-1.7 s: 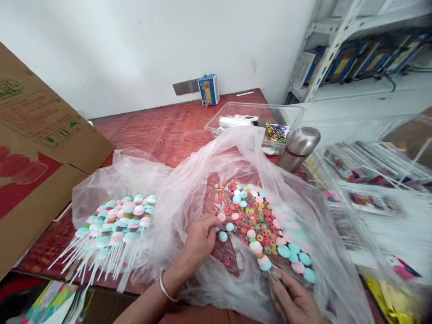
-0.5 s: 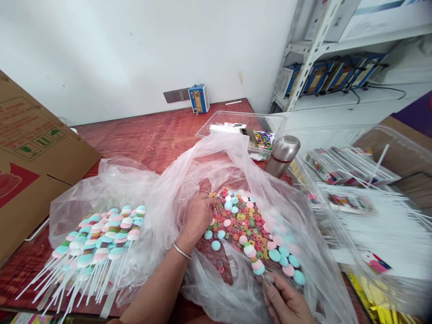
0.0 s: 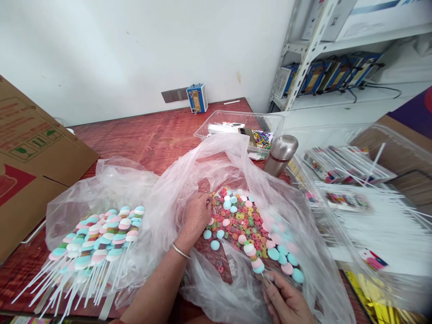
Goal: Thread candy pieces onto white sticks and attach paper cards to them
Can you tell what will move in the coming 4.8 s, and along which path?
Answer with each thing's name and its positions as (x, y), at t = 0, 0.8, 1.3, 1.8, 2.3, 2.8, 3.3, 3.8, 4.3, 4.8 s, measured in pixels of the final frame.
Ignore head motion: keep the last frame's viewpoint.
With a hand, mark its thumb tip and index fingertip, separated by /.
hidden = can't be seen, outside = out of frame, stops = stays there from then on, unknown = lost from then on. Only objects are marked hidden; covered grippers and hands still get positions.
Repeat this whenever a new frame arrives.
white stick with stacked candies: (254, 257) (245, 242) (247, 242) (240, 237) (235, 199) (224, 213) (239, 207) (237, 212) (239, 211) (234, 245)
small gummy ring: (211, 202) (233, 224) (239, 229) (235, 226) hidden hidden hidden hidden hidden hidden
blue macaron candy: hidden hidden hidden hidden (222, 206) (205, 208) (226, 230) (227, 229) (228, 226) (217, 214)
left hand: (210, 202)/(216, 201) (238, 227)/(236, 224) (238, 218)/(247, 228) (232, 217)/(242, 220) (223, 210)/(230, 209) (208, 211)/(207, 205) (229, 233)/(226, 225) (230, 233)/(225, 220) (232, 234)/(230, 222) (224, 218)/(215, 212)
right hand: (265, 279)/(261, 290) (254, 261)/(252, 276) (256, 265)/(248, 266) (247, 246)/(244, 256) (239, 214)/(234, 208) (228, 225)/(227, 225) (231, 216)/(228, 219) (231, 224)/(229, 226) (230, 224)/(231, 227) (236, 259)/(241, 279)

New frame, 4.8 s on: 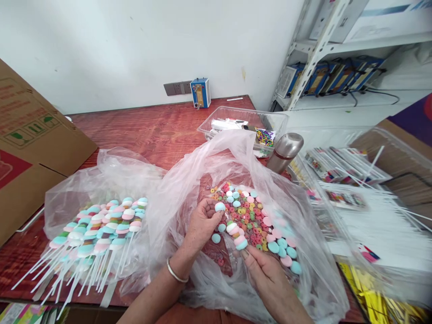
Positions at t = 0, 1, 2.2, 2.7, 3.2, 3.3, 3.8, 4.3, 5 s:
white stick with stacked candies: (238, 237) (239, 234) (231, 232) (213, 251) hidden hidden hidden hidden hidden
blue macaron candy: (220, 208) (229, 213) (224, 211) (207, 227) hidden hidden hidden hidden hidden
left hand: (227, 212)/(219, 206) (232, 220)/(232, 210) (220, 205)/(227, 214) (206, 222)/(216, 223) (79, 207)/(78, 214) (79, 209)/(81, 219) (167, 236)/(174, 225) (236, 290)/(231, 295) (239, 269)/(242, 269)
right hand: (240, 250)/(243, 269) (241, 244)/(235, 256) (238, 257)/(232, 244) unknown

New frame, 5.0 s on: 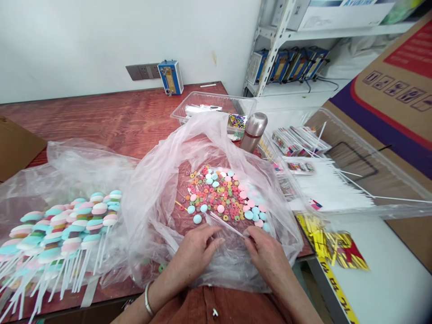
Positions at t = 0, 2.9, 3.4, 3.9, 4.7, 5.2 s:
translucent plastic bag of loose candies: (213, 202) (213, 178) (217, 176) (213, 182) (199, 186) (204, 200)
thin white stick: (228, 225) hidden (258, 176) (270, 169) (296, 151) (263, 203)
right hand: (247, 237)/(245, 244) (262, 196)/(261, 177) (263, 187)/(255, 186) (257, 178)/(258, 177) (258, 164)/(255, 166) (264, 209)/(275, 204)

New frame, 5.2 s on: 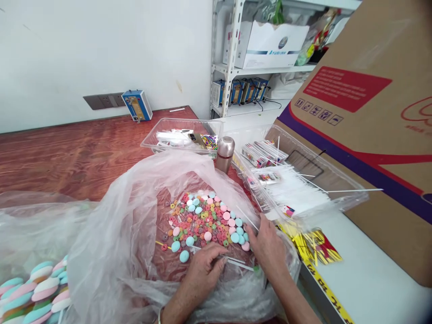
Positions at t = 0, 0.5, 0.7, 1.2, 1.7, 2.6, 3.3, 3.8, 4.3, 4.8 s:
translucent plastic bag of loose candies: (189, 234) (181, 223) (185, 227) (193, 231) (198, 230) stops
thin white stick: (248, 219) (267, 178) (252, 199) (223, 272) (242, 228) (235, 228) (223, 234) (195, 231) (216, 219) (205, 231)
blue and pink macaron candy: hidden hidden hidden hidden hidden hidden (190, 239) (181, 227) (193, 239) (202, 241)
left hand: (226, 258)/(232, 256) (223, 255)/(230, 252) (230, 265)/(236, 262) (232, 269)/(241, 251) (220, 284)/(231, 267) (222, 278)/(225, 257) (187, 243)/(191, 236) (191, 239)/(194, 232) (191, 240)/(190, 236) (200, 241)/(198, 239)
right hand: (250, 225)/(258, 217) (235, 189)/(231, 187) (241, 208)/(239, 207) (235, 246)/(222, 228) (248, 233)/(236, 228) (238, 236)/(233, 240) (236, 247)/(228, 242) (201, 237)/(201, 238) (209, 230)/(209, 232) (202, 241)/(196, 243)

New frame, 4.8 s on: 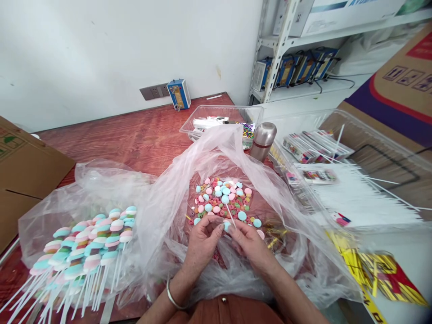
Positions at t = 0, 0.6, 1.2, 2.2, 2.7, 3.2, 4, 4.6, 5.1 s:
thin white stick: (231, 217) (239, 218) (236, 216) (230, 237) (248, 223) (252, 225) (263, 216) (257, 216) (263, 221)
blue and pink macaron candy: (227, 225) (228, 224) (220, 220) (223, 224) (247, 222) (251, 224) (264, 216) (257, 216) (263, 221)
left hand: (225, 224)/(223, 222) (227, 228)/(225, 221) (223, 221)/(220, 213) (223, 228)/(225, 219) (216, 227)/(221, 215) (230, 207)/(232, 206) (242, 201)/(243, 201) (218, 196)/(223, 197) (238, 217)/(237, 213)
right hand: (227, 225)/(220, 226) (229, 229)/(230, 226) (240, 231)/(230, 230) (230, 246)/(231, 262) (252, 230)/(250, 237) (258, 233)/(258, 238) (272, 230)/(270, 231) (266, 230)/(263, 229) (273, 234)/(269, 230)

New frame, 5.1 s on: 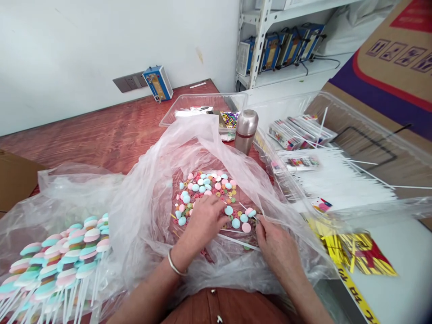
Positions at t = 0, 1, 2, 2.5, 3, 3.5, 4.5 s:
translucent plastic bag of loose candies: (208, 205) (208, 205) (208, 205) (209, 215) (205, 214) (209, 220) (209, 220)
thin white stick: (250, 212) (235, 223) (235, 217) (258, 236) (265, 244) (253, 261) (243, 251)
blue and pink macaron candy: (250, 212) (234, 222) (234, 215) (256, 234) (265, 242) (253, 260) (240, 250)
green gummy ring: hidden hidden hidden (243, 259) (248, 250) (238, 243) (235, 250)
left hand: (224, 211)/(223, 208) (219, 212)/(220, 212) (238, 252)/(239, 252) (230, 265)/(235, 263) (243, 262)/(248, 259) (237, 248)/(238, 240) (236, 244)/(239, 243)
right hand: (260, 225)/(256, 220) (246, 235)/(240, 228) (244, 227)/(236, 232) (263, 248)/(255, 250) (270, 260)/(260, 258) (266, 282)/(256, 272) (253, 270)/(242, 253)

